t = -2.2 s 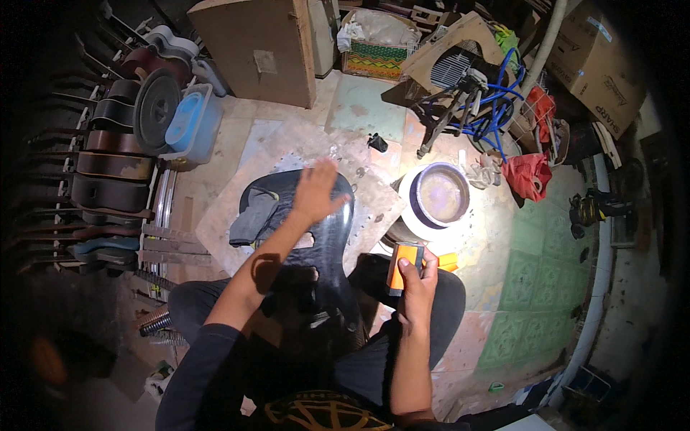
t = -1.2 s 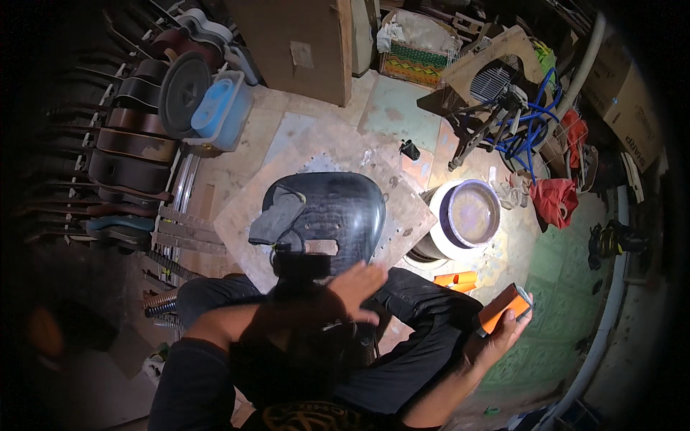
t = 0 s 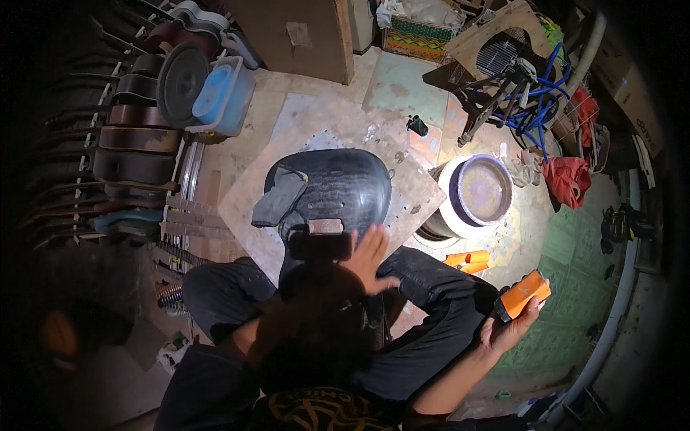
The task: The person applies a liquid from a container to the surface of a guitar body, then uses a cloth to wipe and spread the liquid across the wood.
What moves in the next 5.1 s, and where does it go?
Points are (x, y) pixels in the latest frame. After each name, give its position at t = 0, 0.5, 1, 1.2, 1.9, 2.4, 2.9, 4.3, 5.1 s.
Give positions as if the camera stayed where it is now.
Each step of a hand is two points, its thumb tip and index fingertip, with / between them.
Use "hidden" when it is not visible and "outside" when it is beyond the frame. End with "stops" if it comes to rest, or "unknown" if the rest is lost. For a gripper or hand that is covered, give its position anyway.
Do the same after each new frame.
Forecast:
sanding block with orange sandpaper: (523, 295) (523, 286) (524, 281) (526, 283) (520, 277) (519, 272) (516, 269) (509, 278) (506, 284)
left hand: (395, 269)/(381, 224) (397, 234)/(378, 189) (389, 214)/(374, 171) (403, 230)/(390, 182) (418, 239)/(408, 190) (400, 211)/(377, 168) (386, 190)/(351, 159) (387, 314)/(385, 265) (368, 228)/(344, 186)
right hand: (537, 302)/(541, 279) (537, 291)/(539, 275) (538, 285)/(538, 271) (539, 283)/(541, 270) (531, 277)/(544, 261) (526, 270)/(540, 256) (527, 267)/(538, 253) (516, 275)/(532, 262) (513, 285)/(526, 265)

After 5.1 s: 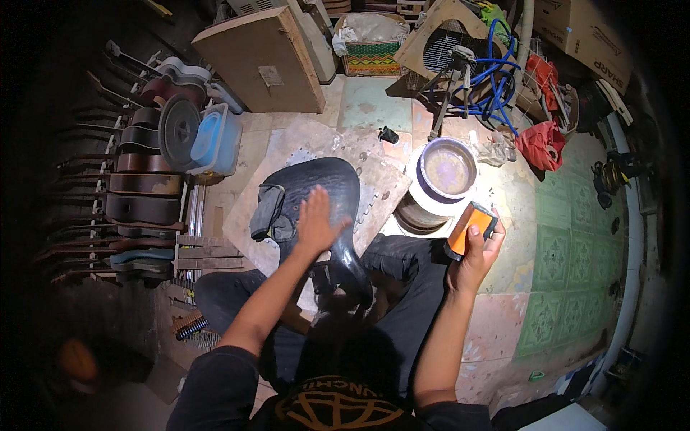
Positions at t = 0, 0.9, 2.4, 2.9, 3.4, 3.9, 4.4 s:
sanding block with orange sandpaper: (471, 230) (474, 228) (363, 283) (360, 280) (367, 283) (364, 284) (364, 293)
left hand: (348, 223)/(321, 192) (381, 240)/(367, 203) (354, 281)/(347, 272) (352, 278)/(353, 260) (354, 282)/(352, 266) (351, 278)/(353, 269) (353, 283)/(348, 265)
right hand: (473, 224)/(488, 210) (478, 223)/(490, 209) (367, 274)/(362, 261) (373, 272)/(366, 257) (375, 270)/(361, 267) (376, 267)/(359, 273) (371, 277)/(346, 283)

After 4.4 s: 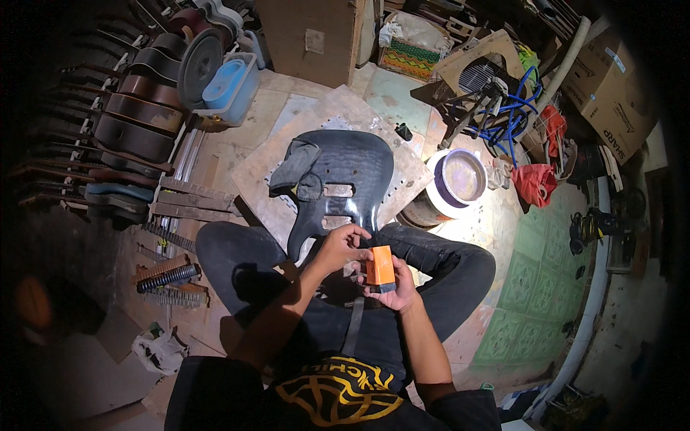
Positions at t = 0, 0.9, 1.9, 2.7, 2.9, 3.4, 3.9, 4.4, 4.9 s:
black electric guitar body: (340, 182) (341, 188) (330, 171) (333, 187) (340, 182) (332, 184) stops
sanding block with orange sandpaper: (381, 268) (426, 238) (462, 181) (450, 181) (420, 192) (378, 200) (362, 184) (365, 184) (366, 178)
left hand: (373, 257)/(369, 238) (339, 196)/(355, 143) (322, 181)/(317, 128) (312, 170)/(292, 135) (319, 173)/(275, 153) (333, 192)/(282, 182) (333, 171)/(295, 156) (337, 175)/(299, 155) (326, 170)/(298, 157)
right hand: (392, 254)/(365, 255) (432, 228)/(429, 217) (458, 189)/(466, 173) (440, 183)/(460, 175) (412, 194)/(431, 185) (372, 204)/(387, 187) (358, 190)/(365, 173) (361, 185)/(368, 168) (361, 185)/(368, 167)

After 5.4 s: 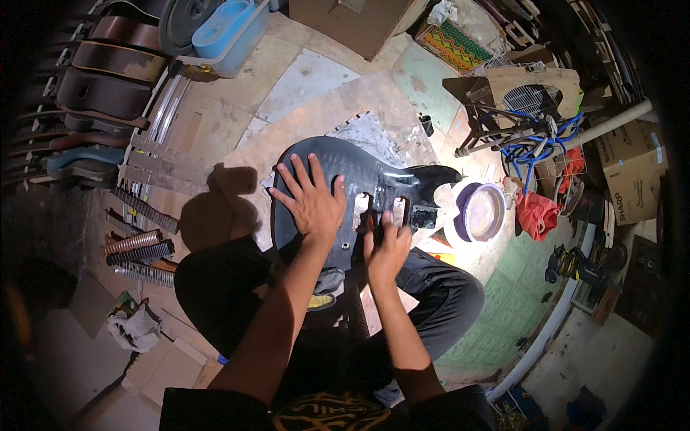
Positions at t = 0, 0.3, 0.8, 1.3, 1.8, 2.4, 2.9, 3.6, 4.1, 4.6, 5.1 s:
sanding block with orange sandpaper: (378, 228) (375, 237) (385, 200) (381, 213) (385, 198) (388, 185) (379, 221) (384, 200) (380, 225) (384, 180) (378, 237)
right hand: (372, 223)/(387, 205) (370, 231)/(384, 211) (378, 208)/(389, 186) (377, 216)/(382, 195) (379, 207)/(386, 188) (380, 196)/(388, 177) (372, 220)/(380, 201) (373, 208)/(384, 189) (373, 224)/(381, 203) (380, 193)/(389, 177) (371, 231)/(381, 211)

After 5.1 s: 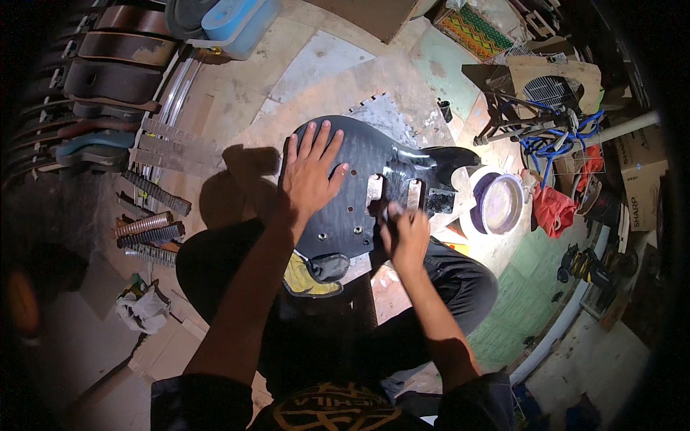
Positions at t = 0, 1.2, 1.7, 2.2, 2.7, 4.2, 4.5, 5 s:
sanding block with orange sandpaper: (391, 224) (357, 212) (366, 180) (355, 206) (402, 184) (409, 179) (410, 166) (392, 223)
right hand: (384, 217)/(395, 197) (355, 207)/(361, 185) (359, 187)/(368, 168) (354, 204)/(359, 183) (390, 191)/(405, 175) (399, 182)/(415, 171) (402, 171)/(416, 161) (387, 213)/(401, 200)

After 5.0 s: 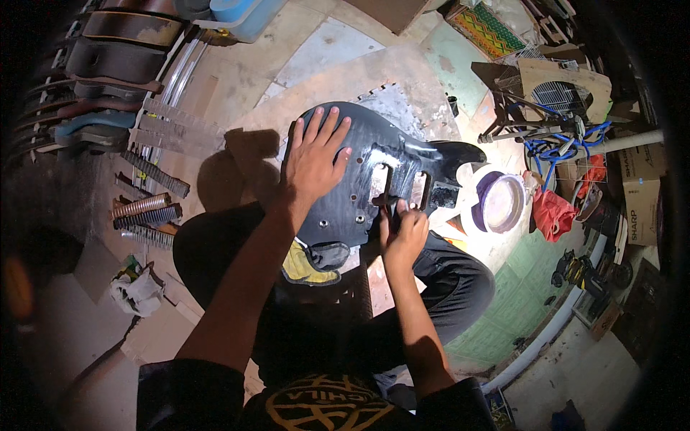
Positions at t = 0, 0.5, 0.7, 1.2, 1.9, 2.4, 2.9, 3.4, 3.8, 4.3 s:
sanding block with orange sandpaper: (394, 214) (404, 165) (393, 210) (400, 168) (394, 235) (430, 240) (438, 243) (437, 244) (436, 241) (428, 242)
grey and yellow cloth: (315, 263) (315, 263) (315, 263) (315, 263) (315, 263) (315, 256) (351, 158) (382, 160) (386, 186) (335, 240)
left hand: (346, 150)/(347, 120) (348, 149)/(351, 119) (344, 148)/(347, 119) (346, 149)/(350, 120) (339, 149)/(341, 123) (306, 237)/(304, 221) (341, 153)/(334, 119) (374, 149)/(395, 131) (371, 182)/(398, 173) (344, 237)/(365, 236)
right hand: (388, 204)/(404, 192) (397, 173)/(412, 159) (387, 200)/(402, 184) (390, 173)/(406, 157) (393, 236)/(407, 221) (447, 236)/(435, 221) (451, 238)/(451, 223) (451, 238)/(450, 225) (450, 235)/(450, 222) (440, 237)/(439, 220)

